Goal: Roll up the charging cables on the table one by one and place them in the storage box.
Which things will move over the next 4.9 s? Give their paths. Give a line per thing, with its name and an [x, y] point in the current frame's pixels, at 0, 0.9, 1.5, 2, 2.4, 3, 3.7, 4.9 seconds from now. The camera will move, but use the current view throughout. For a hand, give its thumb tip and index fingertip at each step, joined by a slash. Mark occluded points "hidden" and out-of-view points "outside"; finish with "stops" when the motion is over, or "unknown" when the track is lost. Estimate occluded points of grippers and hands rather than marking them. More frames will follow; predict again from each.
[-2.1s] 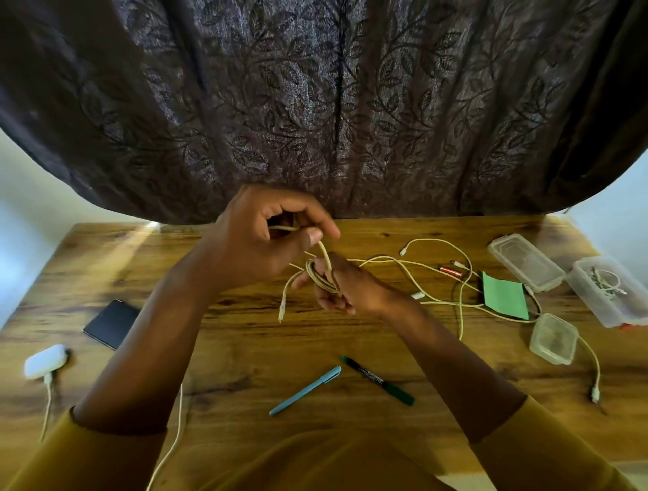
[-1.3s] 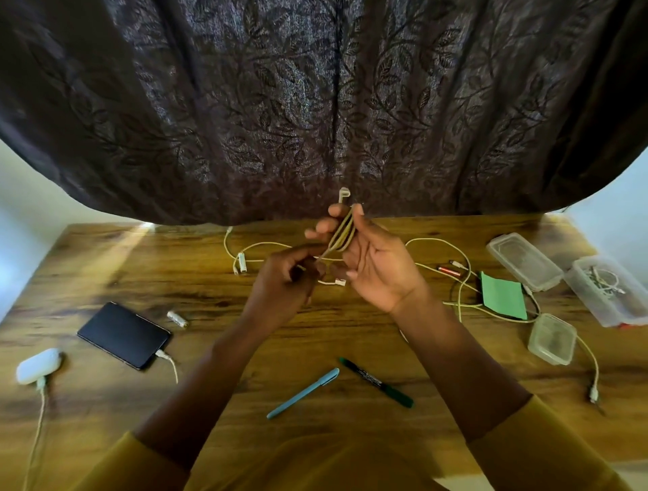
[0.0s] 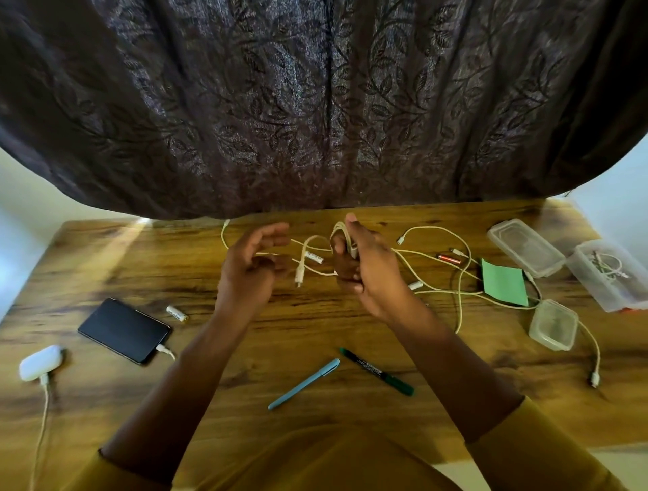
pale yellow charging cable: [341, 237] [326, 258] [316, 277] [306, 272] [290, 266] [300, 256] [306, 254] [310, 266]
left hand: [271, 263]/[286, 228] [307, 244]/[314, 237] [299, 253]/[307, 272] [284, 244]/[297, 256] [271, 251]/[296, 251] [282, 257]/[288, 254] [289, 246]/[283, 222] [299, 250]/[308, 252]
right hand: [352, 216]/[342, 252] [334, 216]/[315, 272] [317, 263]/[301, 257] [310, 278]/[291, 265] [301, 253]/[285, 245] [322, 247]/[306, 237] [325, 241]/[309, 229] [313, 266]/[329, 240]

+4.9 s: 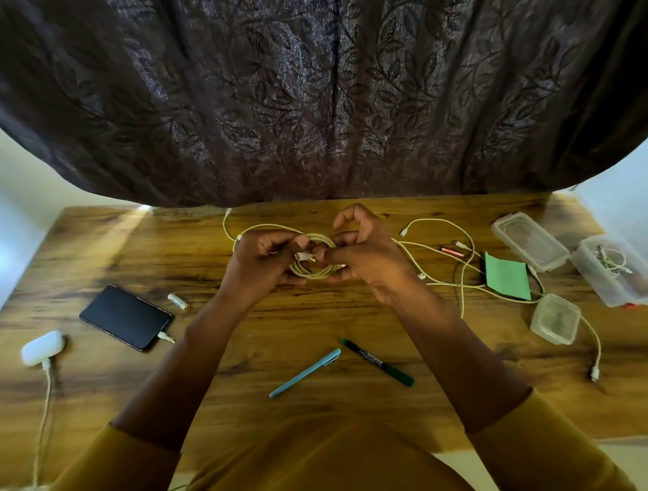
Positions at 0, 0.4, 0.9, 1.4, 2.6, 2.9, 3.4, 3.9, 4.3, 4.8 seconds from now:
pale yellow charging cable: [313, 256] [319, 252] [311, 250] [309, 250] [308, 251] [308, 255] [313, 260] [316, 258] [318, 252] [315, 243]
left hand: [302, 239]/[311, 242] [311, 240]/[315, 237] [296, 236]/[302, 241] [296, 234]/[299, 243] [290, 236]/[293, 245] [286, 243]/[299, 241] [303, 240]/[310, 241] [314, 241]/[316, 250] [303, 239]/[309, 240] [287, 236]/[284, 225]
right hand: [317, 256]/[333, 230] [323, 241]/[332, 233] [330, 235]/[324, 220] [330, 229]/[327, 213] [325, 238]/[315, 222] [321, 243]/[311, 237] [317, 250]/[320, 235] [325, 250]/[330, 233] [326, 234]/[321, 227] [329, 234]/[322, 221]

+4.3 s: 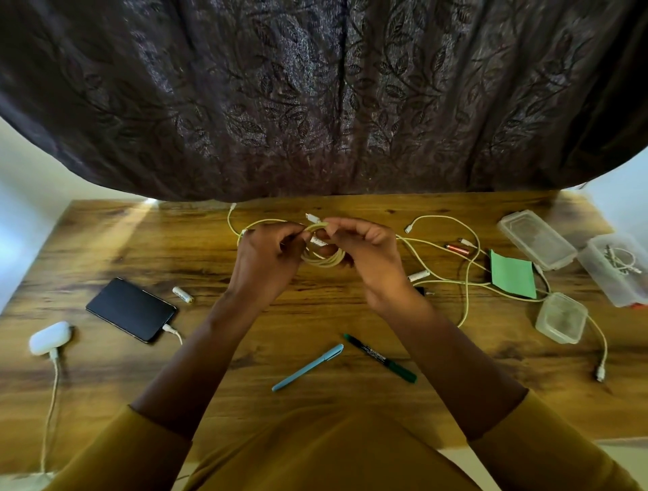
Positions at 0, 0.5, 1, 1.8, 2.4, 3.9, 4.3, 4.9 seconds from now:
pale yellow charging cable: [322, 246] [319, 237] [326, 236] [320, 239] [314, 249] [312, 258] [321, 260] [341, 266]
left hand: [307, 233]/[314, 234] [292, 230]/[289, 219] [310, 231]/[313, 230] [306, 239]/[318, 235] [309, 231]/[299, 222] [310, 230]/[301, 225] [315, 248]/[313, 232] [327, 255]/[326, 234]
right hand: [330, 228]/[326, 221] [334, 228]/[327, 215] [337, 224]/[331, 212] [335, 228]/[320, 216] [324, 241]/[317, 229] [322, 255]/[325, 224] [331, 256]/[326, 230] [351, 258]/[351, 240]

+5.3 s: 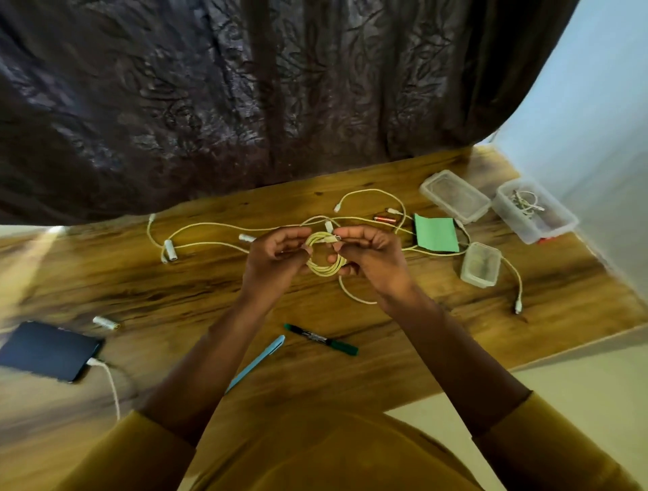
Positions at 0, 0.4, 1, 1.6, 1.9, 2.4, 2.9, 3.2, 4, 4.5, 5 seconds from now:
pale yellow charging cable: [324, 253] [418, 241] [541, 209] [543, 208] [534, 217] stops
left hand: [310, 249]/[310, 231] [404, 236]/[406, 221] [529, 214]/[537, 193] [541, 217]/[538, 203] [541, 223]/[530, 220] [507, 220]/[505, 200] [392, 252]/[396, 234] [322, 282]/[323, 264] [162, 314]/[161, 293] [144, 289]/[145, 270] [152, 285]/[154, 270]
right hand: [337, 246]/[334, 233] [429, 234]/[430, 225] [560, 206]/[558, 197] [552, 197]/[544, 193] [543, 211]/[537, 209] [587, 196]/[571, 188] [441, 228]/[431, 216] [355, 261]/[345, 253] [173, 277]/[169, 274] [184, 232]/[166, 221] [179, 216]/[176, 218]

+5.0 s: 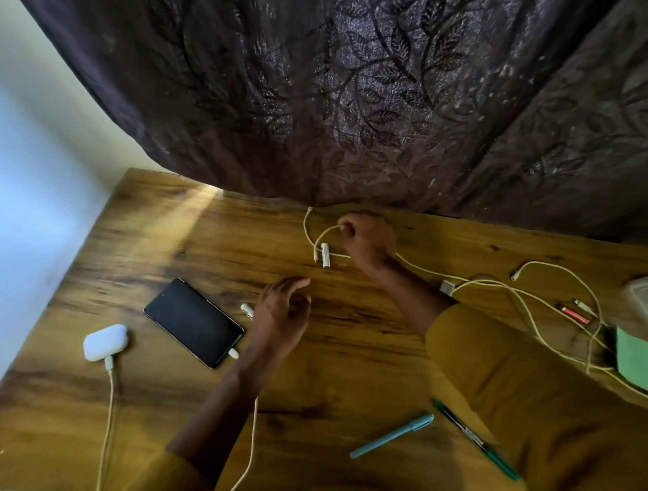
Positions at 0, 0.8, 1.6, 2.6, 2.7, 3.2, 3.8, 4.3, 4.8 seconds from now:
pale yellow charging cable: [526, 294] [514, 290] [492, 281] [500, 252] [499, 257] [475, 271] [547, 248] outside [628, 284]
left hand: [306, 296]/[309, 277] [401, 327]/[424, 294] [487, 337]/[487, 328] [539, 358]/[541, 346] [531, 344]/[543, 329] [509, 311]/[531, 297] [563, 300]/[577, 306] outside outside
right hand: [346, 223]/[340, 223] [427, 319]/[426, 326] [585, 365]/[547, 337] [563, 290]/[551, 252] [557, 298]/[540, 267] [520, 318]/[519, 351] outside outside outside

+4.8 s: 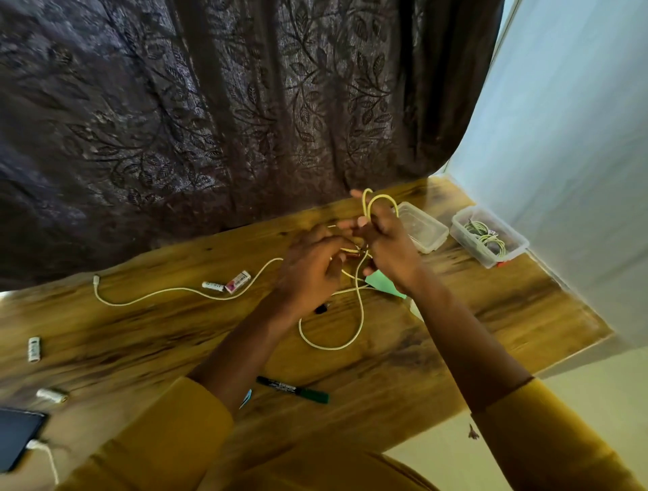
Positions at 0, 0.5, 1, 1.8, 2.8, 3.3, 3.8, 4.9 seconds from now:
pale yellow charging cable: [370, 216] [387, 202] [360, 231] [359, 201] [337, 207] [326, 199] [263, 226] [200, 298]
left hand: [340, 256]/[351, 247] [360, 243]/[363, 235] [347, 225]/[349, 214] [311, 195]/[314, 189] [317, 202]/[320, 193] [280, 172]/[269, 160] [249, 262]/[226, 206] [188, 258]/[212, 260]
right hand: [362, 216]/[356, 190] [382, 211]/[378, 179] [351, 231]/[350, 253] [367, 204]/[357, 221] [348, 220]/[336, 238] [340, 221]/[329, 240] [277, 228]/[268, 244] [182, 284]/[158, 293]

